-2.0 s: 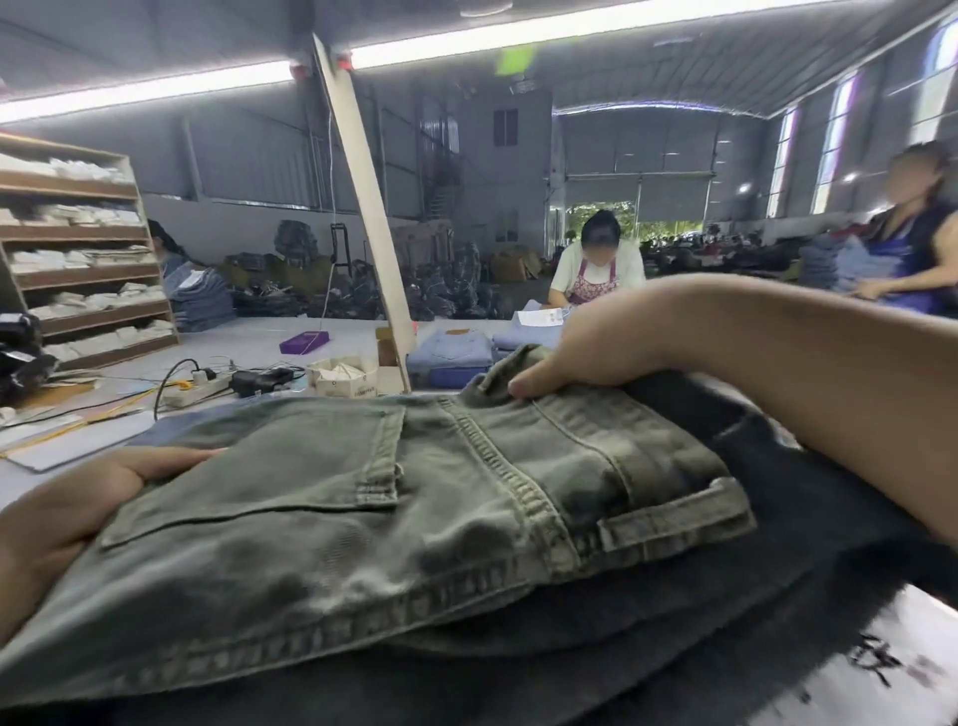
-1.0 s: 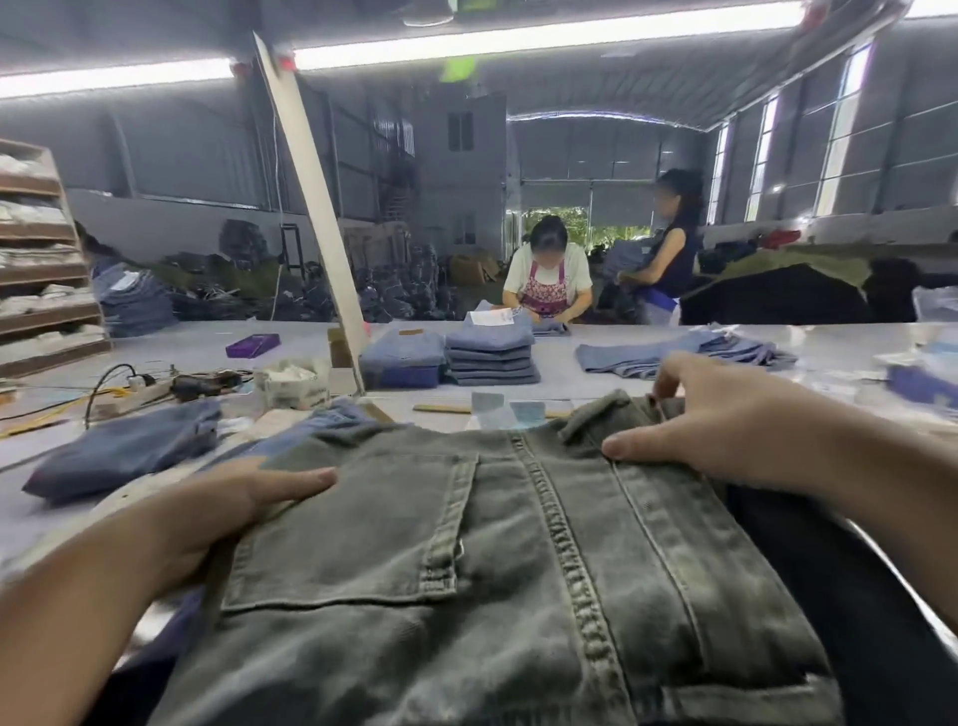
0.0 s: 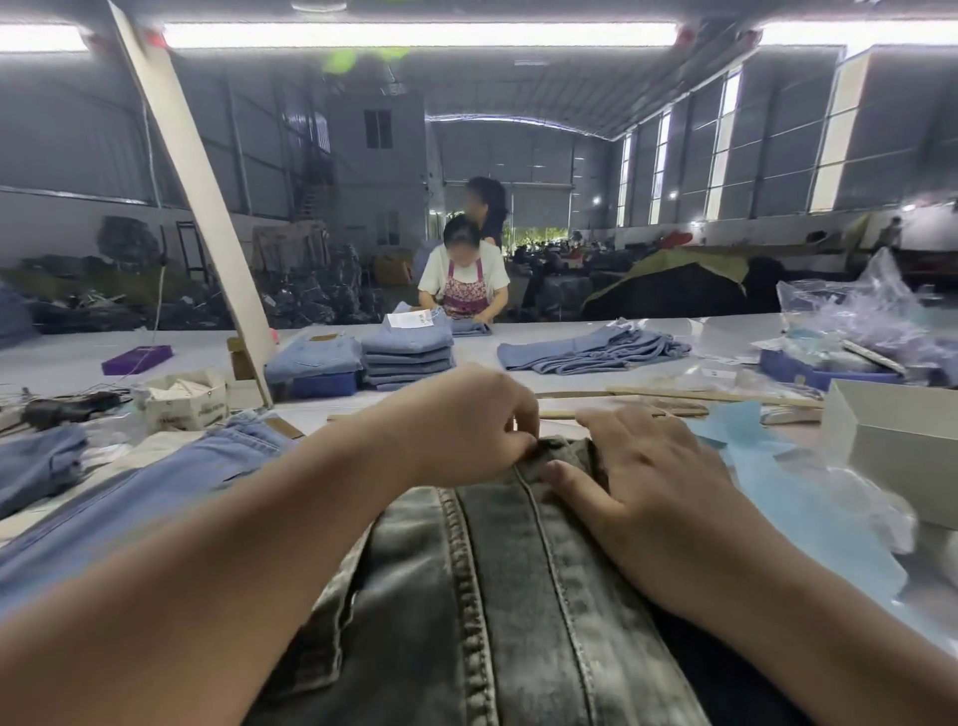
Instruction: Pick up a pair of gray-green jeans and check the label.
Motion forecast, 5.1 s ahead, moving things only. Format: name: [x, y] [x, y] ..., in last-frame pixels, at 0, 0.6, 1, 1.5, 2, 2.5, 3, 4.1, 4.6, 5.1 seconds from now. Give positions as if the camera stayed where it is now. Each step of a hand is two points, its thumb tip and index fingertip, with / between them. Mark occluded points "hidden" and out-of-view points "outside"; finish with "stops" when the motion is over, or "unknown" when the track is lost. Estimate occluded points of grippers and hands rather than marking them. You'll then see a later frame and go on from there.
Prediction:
gray-green jeans: [479, 591] [467, 582] [446, 585] [401, 648] [390, 612] [374, 649] [386, 651] [427, 611] [431, 608] [436, 605]
left hand: [535, 428]/[540, 442] [501, 427]/[517, 449] [458, 381]/[464, 396] [446, 518]/[439, 539] [409, 440]/[411, 458] [381, 522]/[385, 441] [493, 460]/[516, 451] [495, 471]/[495, 482] [500, 477]/[510, 486] [528, 502]/[520, 483]
right hand: [548, 448]/[558, 429] [546, 458]/[562, 445] [512, 555]/[487, 512] [438, 625]/[454, 479] [453, 603]/[448, 597] [451, 724]/[449, 500] [468, 711]/[463, 495] [505, 457]/[513, 476] [517, 461]/[528, 483] [521, 471]/[525, 485]

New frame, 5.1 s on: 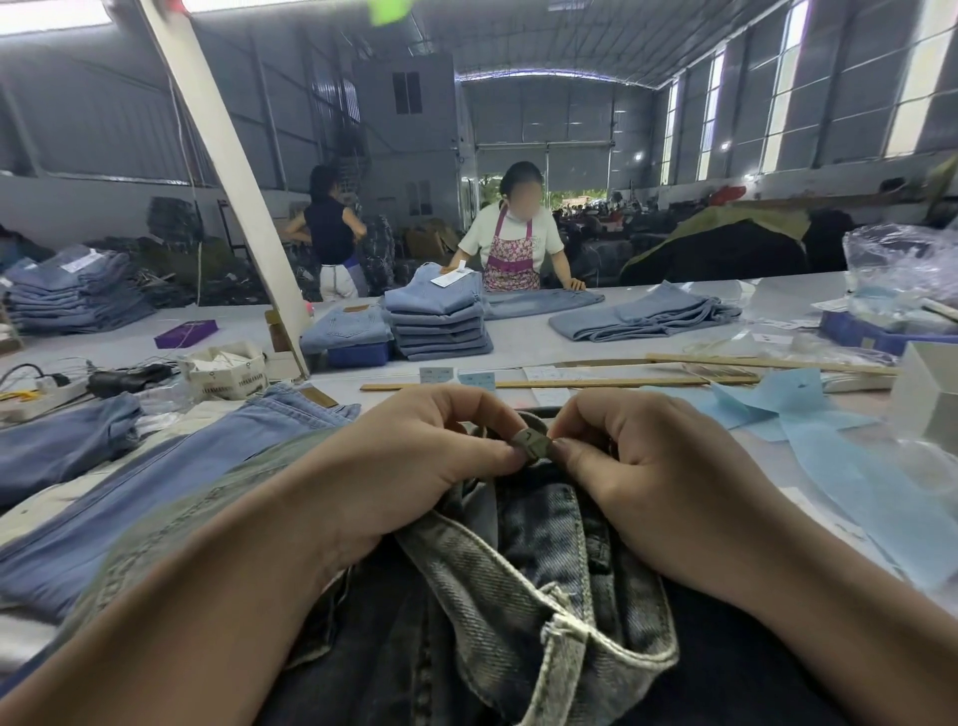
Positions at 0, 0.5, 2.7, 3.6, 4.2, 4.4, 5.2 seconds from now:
gray-green jeans: [457, 576] [461, 581] [557, 489] stops
left hand: [551, 473]/[543, 453] [490, 412]/[500, 443] [617, 384]/[607, 382] [600, 489]/[588, 483] [597, 480]/[594, 474] [599, 484]/[595, 474] [619, 491]/[611, 473]
right hand: [545, 439]/[549, 455] [545, 440]/[549, 456] [654, 388]/[666, 395] [619, 507]/[630, 494] [625, 507]/[639, 495] [629, 513]/[643, 495] [618, 490]/[631, 490]

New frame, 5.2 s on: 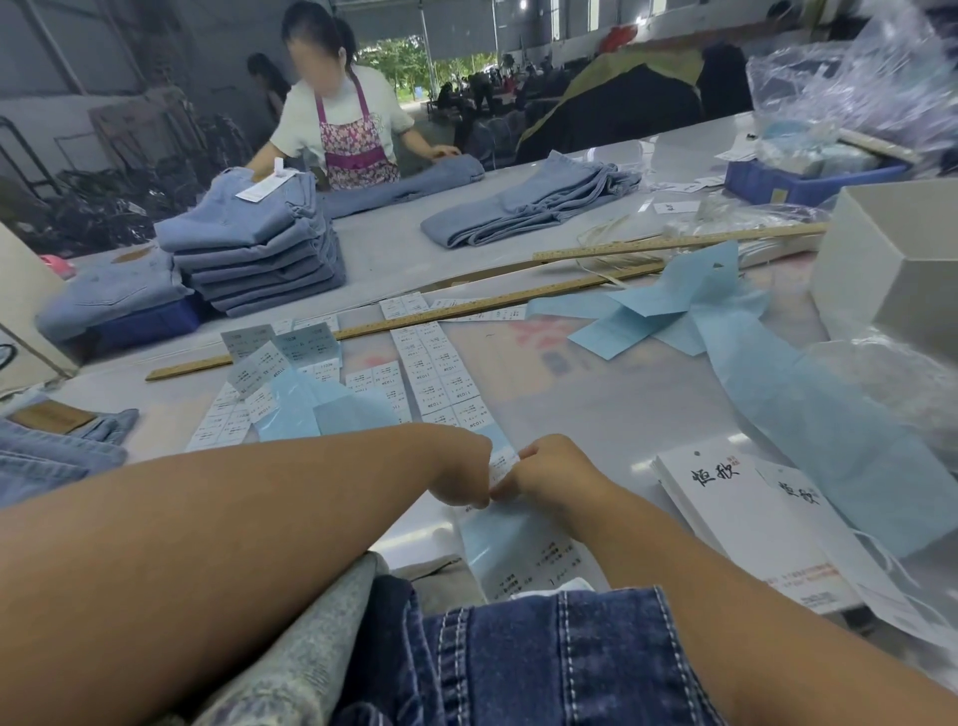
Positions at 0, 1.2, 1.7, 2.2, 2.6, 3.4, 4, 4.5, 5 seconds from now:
blue sticker backing strip: [512, 539] [512, 520] [505, 497] [656, 599] stops
small printed size sticker: hidden hidden hidden [541, 385] [738, 455] [862, 506] [839, 512] [835, 505] [776, 547]
white hang tag with string: [835, 543] [835, 543] [835, 543] [835, 543] [848, 554] [877, 580] [867, 581] [863, 557] outside
left hand: [489, 493]/[482, 457] [491, 428]/[486, 444] [453, 393]/[461, 399] [513, 367]/[516, 377] [713, 424]/[732, 429] [797, 481]/[833, 446] [715, 525]/[800, 510] [727, 520]/[769, 506] [697, 477]/[681, 476]
right hand: [486, 493]/[511, 478] [536, 475]/[514, 435] [549, 474]/[521, 463] [569, 446]/[554, 427] [790, 427]/[770, 421] [887, 494]/[951, 501] [869, 522]/[895, 513] [863, 518]/[883, 507] [807, 544]/[809, 507]

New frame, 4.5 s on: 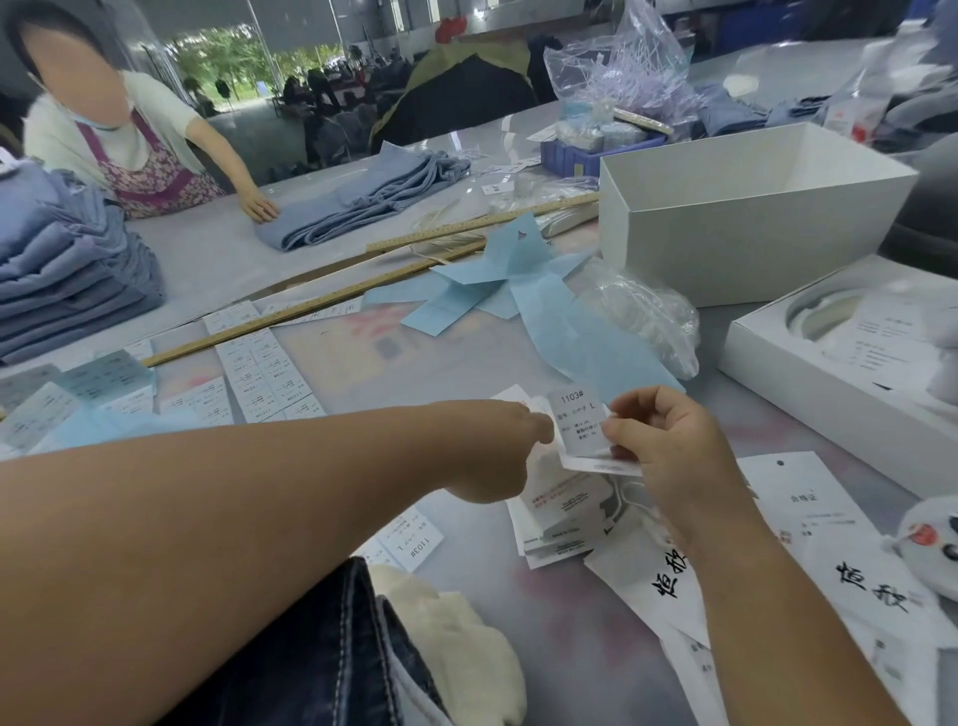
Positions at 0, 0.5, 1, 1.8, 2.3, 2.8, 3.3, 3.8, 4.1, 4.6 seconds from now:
small printed size sticker: [581, 421] [532, 466] [540, 464] [551, 437] [536, 453] [545, 466] stops
white hang tag with calligraphy: [537, 450] [537, 450] [543, 429] [536, 480] [543, 484] stops
white hang tag with string: [599, 457] [750, 556] stops
left hand: [502, 454]/[544, 434] [480, 423]/[476, 426] [471, 429]/[513, 425] [483, 439]/[488, 438] [487, 477]/[496, 495] [488, 484]/[503, 503] [494, 477]/[504, 493] [507, 455]/[527, 464] [501, 474]/[532, 465] [499, 481]/[534, 466]
right hand: [602, 425]/[609, 413] [557, 458]/[548, 425] [571, 458]/[555, 419] [570, 433]/[586, 422] [553, 457]/[592, 467] [570, 463]/[616, 467] [572, 464]/[610, 471] [576, 464]/[604, 476] [561, 456]/[588, 484] [548, 435]/[591, 477]

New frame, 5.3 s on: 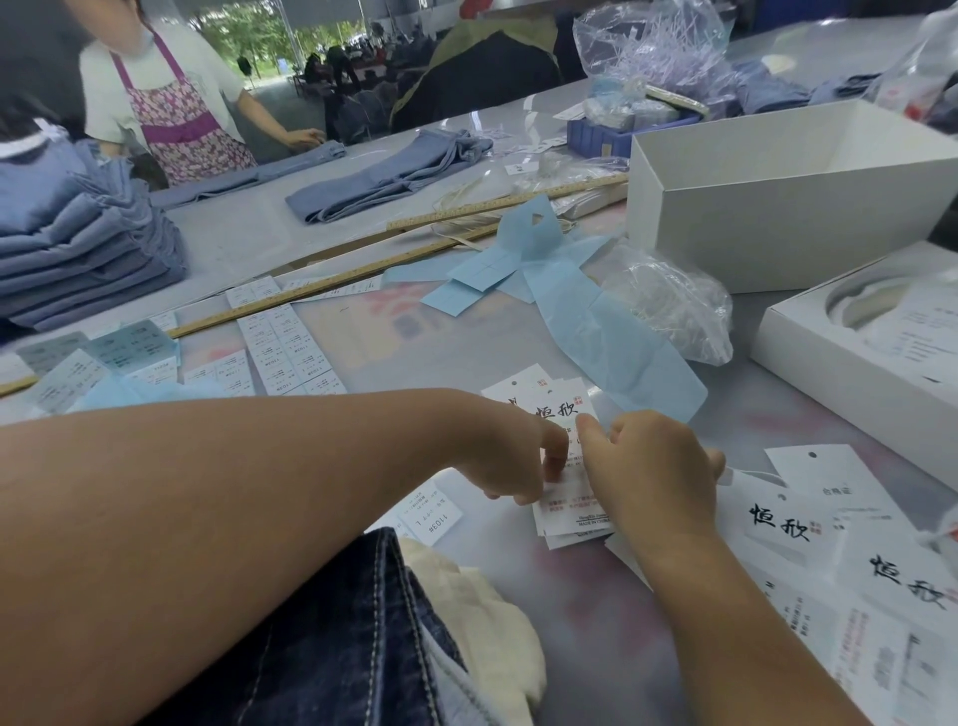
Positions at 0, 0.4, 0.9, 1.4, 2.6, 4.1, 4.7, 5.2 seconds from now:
small printed size sticker: [569, 454] [570, 453] [568, 448] [571, 455] [585, 498] [571, 481] [589, 501] [597, 507]
white hang tag with calligraphy: [569, 467] [576, 462] [576, 457] [579, 470] [590, 506] [577, 493] [595, 513] [601, 519]
thin white tag string: hidden hidden [661, 479] [650, 481] [617, 412] [627, 428] stops
left hand: [524, 480]/[555, 476] [524, 473]/[549, 465] [551, 465]/[550, 413] [564, 477]/[551, 421] [554, 402]/[556, 396] [561, 381]/[563, 389] [577, 401]/[590, 381] [582, 416]/[594, 388]
right hand: [596, 406]/[621, 461] [615, 371]/[623, 416] [684, 445]/[659, 452] [665, 476]/[662, 492] [632, 407]/[608, 389] [599, 414]/[597, 421] stops

